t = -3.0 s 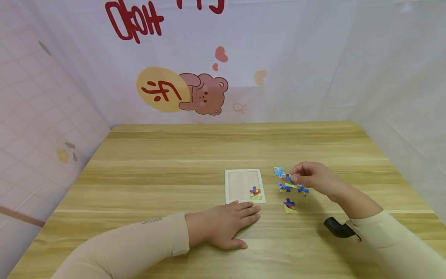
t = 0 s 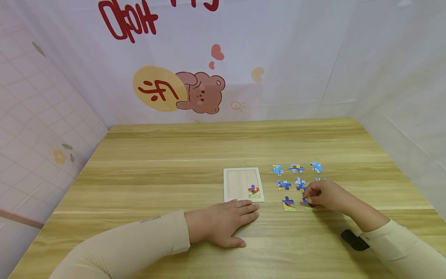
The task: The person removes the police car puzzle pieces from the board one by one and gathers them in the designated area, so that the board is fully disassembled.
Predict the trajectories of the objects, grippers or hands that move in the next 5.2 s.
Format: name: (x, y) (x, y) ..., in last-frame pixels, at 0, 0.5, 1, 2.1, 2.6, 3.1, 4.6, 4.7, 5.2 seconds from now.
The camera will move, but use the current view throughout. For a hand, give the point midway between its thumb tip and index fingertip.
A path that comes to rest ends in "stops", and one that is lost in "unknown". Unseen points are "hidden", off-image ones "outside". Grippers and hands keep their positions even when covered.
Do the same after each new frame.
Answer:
blue, red and green corner puzzle piece: (254, 191) (254, 191) (254, 191) (254, 191) (253, 191) (253, 191) (268, 182) (273, 181) (296, 176)
left hand: (253, 231) (254, 227) (245, 198) (234, 191) unknown
right hand: (308, 202) (305, 193) (290, 186) (254, 189) (253, 191) (253, 193) (268, 180) (272, 178) (298, 174)

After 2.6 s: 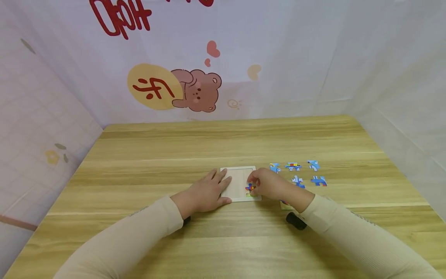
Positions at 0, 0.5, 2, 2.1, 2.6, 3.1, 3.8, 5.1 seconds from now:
blue, red and green corner puzzle piece: (250, 190) (250, 190) (265, 181) (270, 180) (293, 174) (314, 183) (326, 195) hidden
right hand: (250, 191) (250, 192) (265, 179) (270, 177) (295, 173) (315, 179) (326, 194) unknown

